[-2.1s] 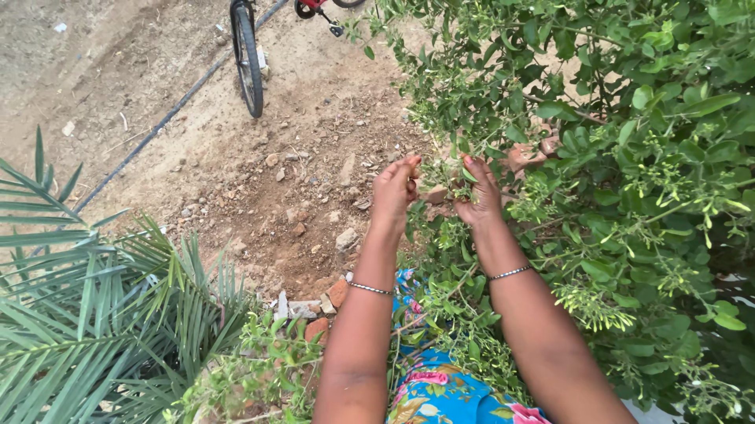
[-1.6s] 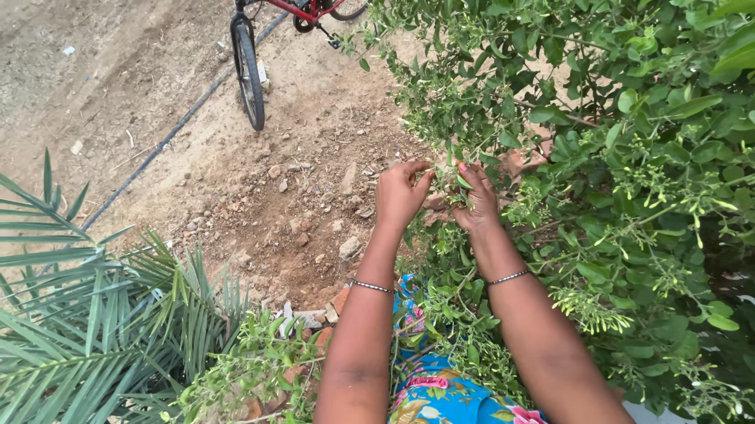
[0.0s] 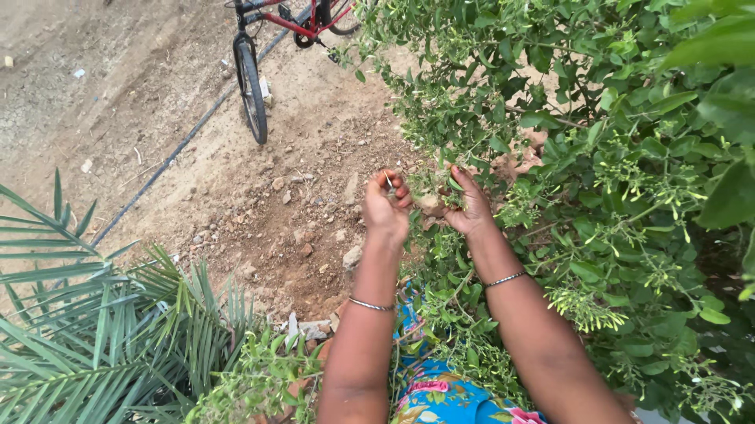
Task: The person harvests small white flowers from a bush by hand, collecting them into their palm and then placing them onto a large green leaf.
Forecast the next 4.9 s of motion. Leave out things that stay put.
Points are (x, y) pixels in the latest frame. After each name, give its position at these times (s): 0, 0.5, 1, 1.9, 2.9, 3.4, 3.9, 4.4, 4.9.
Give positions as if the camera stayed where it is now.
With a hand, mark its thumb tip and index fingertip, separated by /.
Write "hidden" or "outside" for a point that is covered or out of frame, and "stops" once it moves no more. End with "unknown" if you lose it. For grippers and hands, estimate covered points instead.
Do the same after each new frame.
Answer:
left hand: (383, 176)/(391, 178) (432, 188)/(439, 202) (420, 186)/(439, 185) (450, 146)/(439, 107) (487, 247)/(493, 230) (458, 163)/(460, 160) (478, 150)/(475, 150) (469, 148)/(470, 144) (485, 162)/(477, 159)
right hand: (455, 169)/(453, 167) (465, 165)/(452, 167) (438, 183)/(427, 190) (441, 180)/(433, 189) (467, 160)/(460, 167) (458, 176)/(457, 180) (475, 169)/(481, 171) (483, 162)/(492, 155) (460, 186)/(465, 188)

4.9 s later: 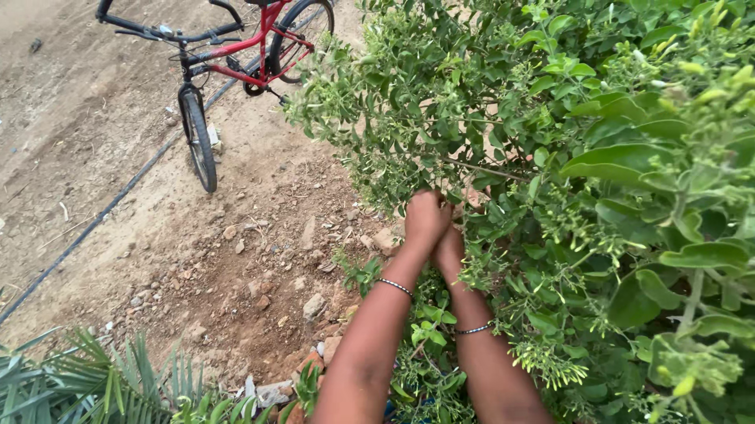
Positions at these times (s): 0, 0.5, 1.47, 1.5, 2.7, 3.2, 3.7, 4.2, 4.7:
left hand: (448, 206)/(441, 203) (430, 202)/(429, 203) (425, 194)/(433, 188) (424, 192)/(432, 186) (411, 182)/(415, 187) (433, 205)/(427, 199) (433, 204)/(426, 200) (431, 207)/(429, 199) (442, 210)/(431, 203)
right hand: (427, 227)/(432, 228) (433, 212)/(426, 217) (438, 208)/(428, 215) (437, 208)/(428, 217) (423, 218)/(422, 235) (426, 217)/(424, 234) stops

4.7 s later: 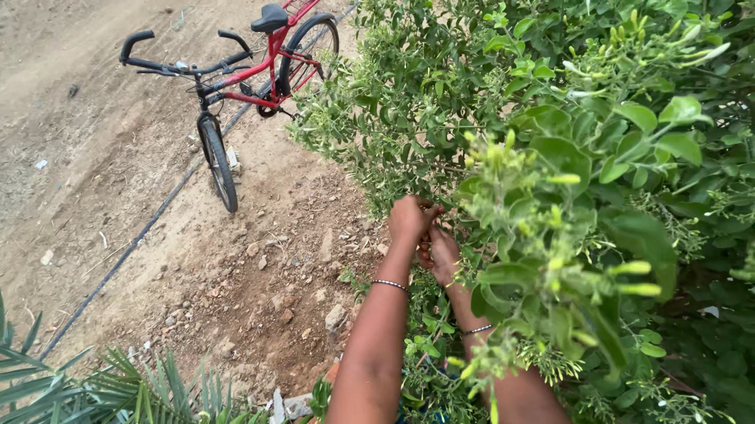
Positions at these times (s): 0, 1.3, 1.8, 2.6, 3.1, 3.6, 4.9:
left hand: (441, 212)/(430, 206) (365, 219)/(370, 212) (383, 220)/(364, 203) (383, 232)/(387, 226) (377, 235)/(379, 227) (383, 241)/(386, 234) (384, 221)/(372, 215)
right hand: (432, 220)/(427, 237) (430, 215)/(426, 233) (426, 214)/(424, 234) (414, 220)/(411, 237) (405, 234)/(400, 238) (405, 228)/(402, 238) (409, 226)/(410, 244)

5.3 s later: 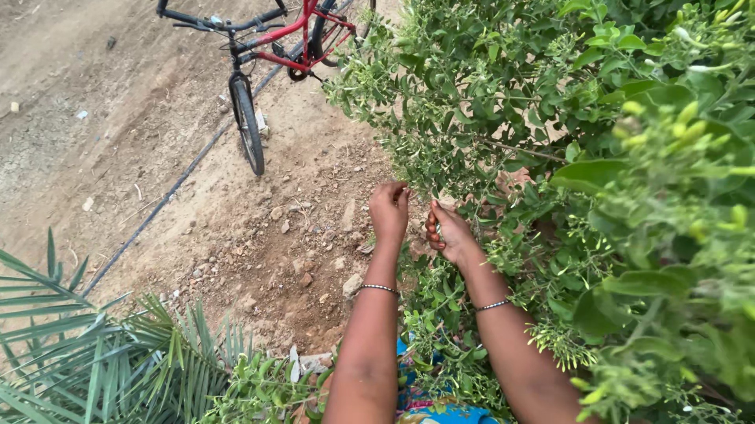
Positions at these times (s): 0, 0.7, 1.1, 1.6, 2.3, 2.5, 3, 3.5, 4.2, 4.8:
handful of small white flower buds: (438, 231) hidden hidden hidden (441, 225) (449, 225) (570, 302) outside hidden hidden
left hand: (407, 191)/(406, 184) (439, 220)/(437, 214) (409, 194)/(410, 181) (411, 187)/(410, 186) (432, 217)/(436, 207) (437, 208)/(433, 192) (464, 314)/(448, 259) (490, 284)/(484, 239) (625, 341)/(650, 311) outside
right hand: (434, 202)/(433, 219) (441, 200)/(432, 209) (438, 197)/(434, 215) (439, 198)/(435, 215) (446, 195)/(436, 210) (449, 191)/(442, 212) (438, 203)/(433, 227) outside (681, 300)/(694, 305) (689, 293)/(702, 289)

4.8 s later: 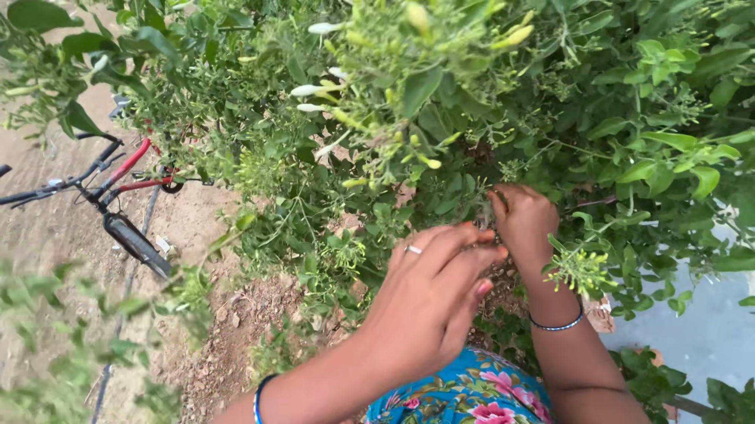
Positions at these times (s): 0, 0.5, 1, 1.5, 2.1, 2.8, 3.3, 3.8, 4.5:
handful of small white flower buds: hidden (505, 233) (501, 222) hidden hidden (504, 262) (498, 303) (491, 343) hidden
leafy jasmine branch with buds: hidden hidden hidden (247, 35) (294, 40) (411, 233) (445, 282) (446, 290) (440, 299)
left hand: (483, 285)/(498, 250) (436, 218)/(448, 203) (339, 83)/(153, 15) (359, 102)/(252, 63) (389, 106)/(330, 75) (443, 237)/(436, 213) (477, 261)/(481, 238) (472, 261)/(477, 244) (469, 266)/(484, 258)
right hand: (492, 193)/(497, 185) (495, 201)/(491, 206) (513, 171)/(501, 207) (450, 63)/(453, 74) (430, 68)/(429, 48) (510, 249)/(498, 252) (481, 300)/(477, 295) (480, 306)/(469, 321) (482, 297)/(471, 276)

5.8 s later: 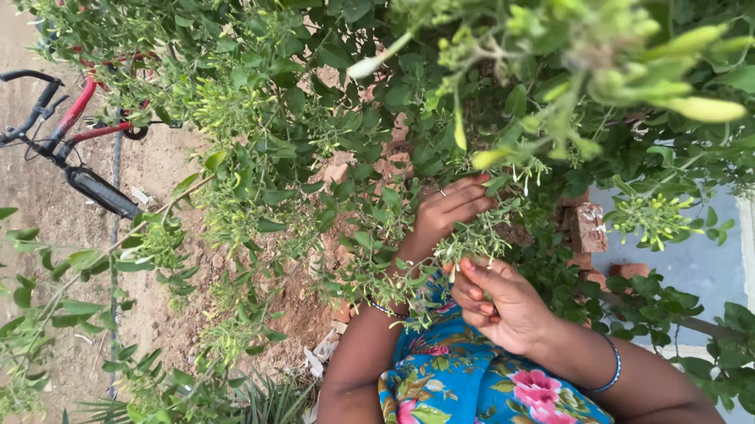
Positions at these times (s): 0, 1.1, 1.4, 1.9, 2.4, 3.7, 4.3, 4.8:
handful of small white flower buds: (488, 302) (487, 253) (472, 258) (505, 229) hidden hidden (533, 244) hidden
leafy jasmine branch with buds: (454, 247) (416, 268) (408, 271) (415, 264) (405, 274) (446, 247) (449, 245) (449, 251)
left hand: (479, 206)/(489, 198) (477, 212)/(487, 199) (477, 215)/(485, 199) (468, 202)/(475, 197) (482, 221)/(492, 199) (470, 208)/(479, 199) (466, 212)/(479, 200) (468, 212)/(474, 203)
right hand: (473, 262)/(454, 272) (451, 272)/(437, 250) (443, 268)/(436, 257) (524, 219)/(504, 231) (444, 262)/(419, 249) (533, 179)/(515, 181) (508, 222)/(504, 235) (504, 182)/(494, 192)

